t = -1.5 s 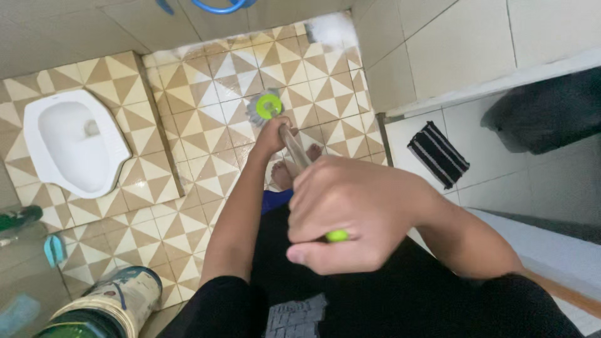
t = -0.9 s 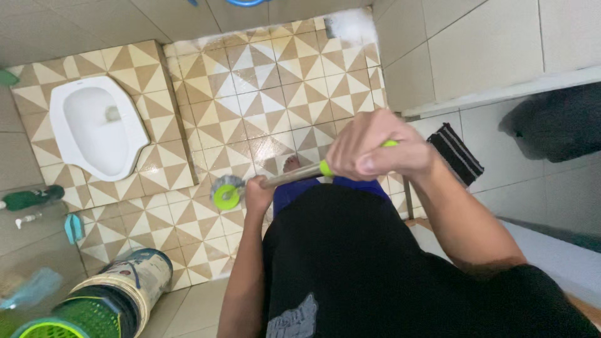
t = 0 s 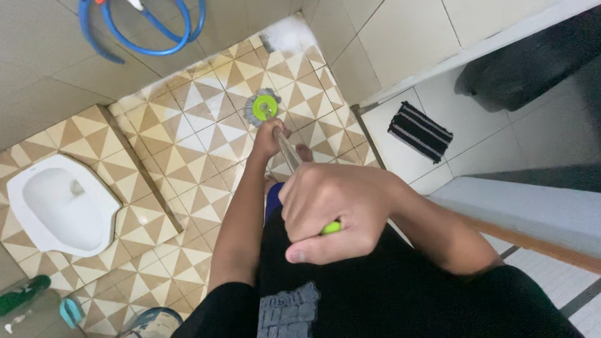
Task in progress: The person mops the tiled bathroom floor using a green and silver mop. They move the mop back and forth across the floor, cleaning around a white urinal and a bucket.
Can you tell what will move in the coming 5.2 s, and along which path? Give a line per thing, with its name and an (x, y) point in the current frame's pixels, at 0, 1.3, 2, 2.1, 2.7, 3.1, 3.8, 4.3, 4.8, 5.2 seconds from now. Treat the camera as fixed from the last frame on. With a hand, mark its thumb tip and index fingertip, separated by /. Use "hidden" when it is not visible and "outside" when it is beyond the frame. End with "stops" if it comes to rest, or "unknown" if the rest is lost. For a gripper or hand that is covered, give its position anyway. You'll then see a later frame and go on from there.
green and silver mop: (285, 148) (309, 129) (256, 196) (254, 197) (302, 129) (293, 147) (282, 141) (313, 123) (262, 172) (314, 148)
left hand: (288, 131)/(283, 132) (306, 141)/(302, 129) (242, 210)/(223, 184) (243, 213)/(227, 186) (295, 120)/(301, 110) (276, 159)/(279, 147) (295, 158)/(292, 152) (302, 130)/(303, 118) (249, 191)/(243, 195) (296, 147)/(294, 148)
right hand: (297, 254)/(344, 232) (347, 213)/(300, 235) (302, 174)/(271, 178) (298, 182)/(272, 188) (341, 211)/(333, 249) (383, 149)/(381, 175) (424, 228)/(371, 197) (379, 209)/(404, 201) (304, 124)/(328, 137) (414, 199)/(453, 182)

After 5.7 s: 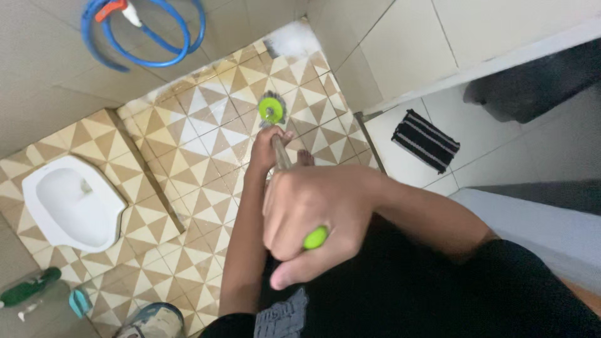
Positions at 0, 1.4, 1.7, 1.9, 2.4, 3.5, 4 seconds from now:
green and silver mop: (281, 152) (327, 163) (266, 163) (263, 168) (336, 156) (320, 164) (318, 159)
left hand: (292, 138)/(281, 143) (302, 152)/(299, 152) (255, 161)/(248, 158) (251, 157)/(244, 164) (335, 147)/(326, 145) (323, 144)/(311, 157) (322, 142)/(314, 152)
right hand: (283, 283)/(329, 242) (414, 264)/(456, 251) (324, 175)/(350, 190) (313, 183)/(335, 202) (329, 283)/(370, 266) (361, 260)/(415, 243) (362, 267)/(408, 247)

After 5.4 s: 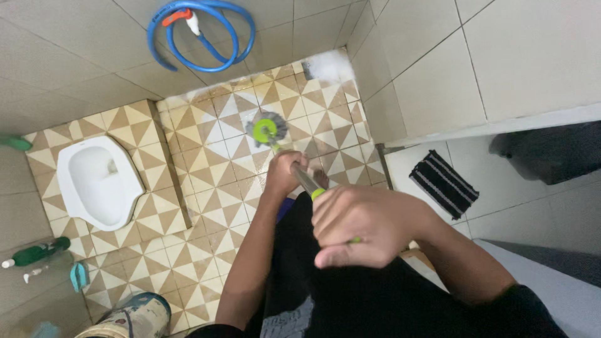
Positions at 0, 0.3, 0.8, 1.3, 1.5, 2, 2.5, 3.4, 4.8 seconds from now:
green and silver mop: (301, 176) (274, 172) (350, 175) (345, 179) (321, 178) (310, 182) (336, 183) (351, 175) (331, 153)
left hand: (307, 155)/(299, 166) (269, 168)/(267, 170) (346, 168)/(343, 169) (343, 169)/(333, 172) (317, 171)/(309, 175) (306, 169)/(296, 176) (340, 171)/(331, 176) (348, 160)/(344, 163) (341, 143)/(336, 145)
right hand: (327, 260)/(366, 245) (317, 184)/(344, 196) (386, 265)/(433, 264) (363, 268)/(400, 261) (370, 236)/(401, 236) (340, 256)/(382, 253) (326, 293)/(358, 275) (372, 263)/(412, 253) (335, 218)/(371, 220)

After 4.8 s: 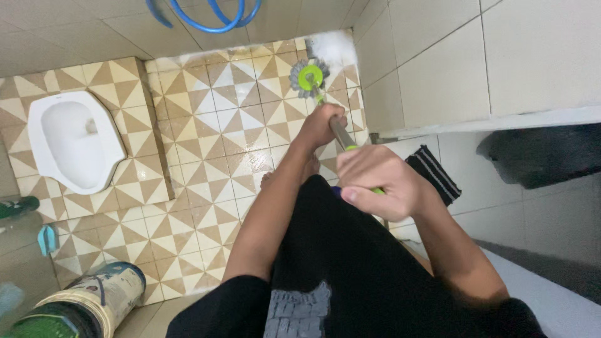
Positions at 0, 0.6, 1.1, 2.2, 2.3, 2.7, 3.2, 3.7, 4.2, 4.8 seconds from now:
green and silver mop: (337, 130) (274, 183) (397, 118) (275, 166) (293, 149) (338, 123) (294, 161) (331, 160) (337, 156) (299, 148)
left hand: (344, 122)/(338, 124) (273, 185)/(276, 179) (390, 127)/(385, 122) (275, 160)/(273, 161) (295, 147)/(288, 149) (351, 118)/(344, 110) (293, 158)/(286, 159) (325, 158)/(316, 157) (338, 150)/(327, 148) (292, 144)/(287, 146)
right hand: (347, 193)/(384, 199) (329, 189)/(362, 201) (457, 149)/(473, 177) (329, 177)/(362, 193) (342, 182)/(378, 207) (291, 180)/(329, 191) (352, 201)/(382, 207) (399, 214)/(433, 232) (339, 244)/(380, 241) (357, 169)/(385, 191)

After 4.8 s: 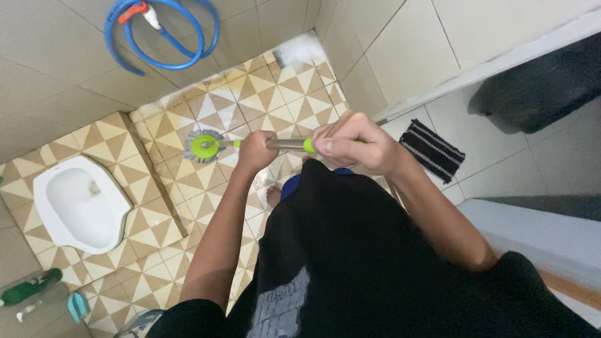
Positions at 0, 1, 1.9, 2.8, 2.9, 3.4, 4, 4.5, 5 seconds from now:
green and silver mop: (278, 144) (281, 137) (312, 137) (323, 140) (324, 133) (276, 141) (314, 134) (256, 152) (199, 255)
left hand: (276, 144)/(272, 147) (278, 142)/(273, 145) (309, 137)/(307, 138) (333, 143)/(324, 141) (335, 124)/(323, 129) (271, 144)/(270, 144) (324, 133)/(316, 134) (277, 142)/(270, 146) (219, 248)/(219, 250)
right hand: (324, 146)/(358, 163) (336, 140)/(360, 154) (351, 188)/(393, 181) (311, 218)/(356, 202) (292, 207)/(339, 192) (320, 150)/(353, 155) (320, 187)/(364, 186) (263, 212)/(300, 184) (192, 246)/(218, 229)

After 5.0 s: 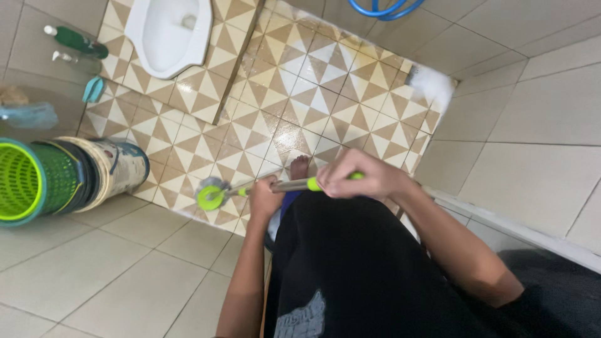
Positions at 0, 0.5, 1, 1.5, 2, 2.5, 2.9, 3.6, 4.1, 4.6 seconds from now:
green and silver mop: (283, 187) (354, 147) (475, 166) (433, 182) (459, 204) (562, 216) outside (532, 201) (429, 168) (446, 173)
left hand: (280, 186)/(277, 187) (346, 132)/(343, 135) (459, 157)/(450, 154) (403, 171)/(398, 174) (424, 191)/(414, 186) (516, 196)/(513, 197) (552, 235)/(550, 229) (477, 190)/(475, 187) (398, 164)/(394, 163) (416, 169)/(416, 166)
right hand: (332, 196)/(357, 200) (399, 205)/(442, 219) (517, 210)/(518, 236) (576, 271)/(578, 287) outside outside outside outside (579, 218)/(576, 248) (592, 270)/(593, 289)

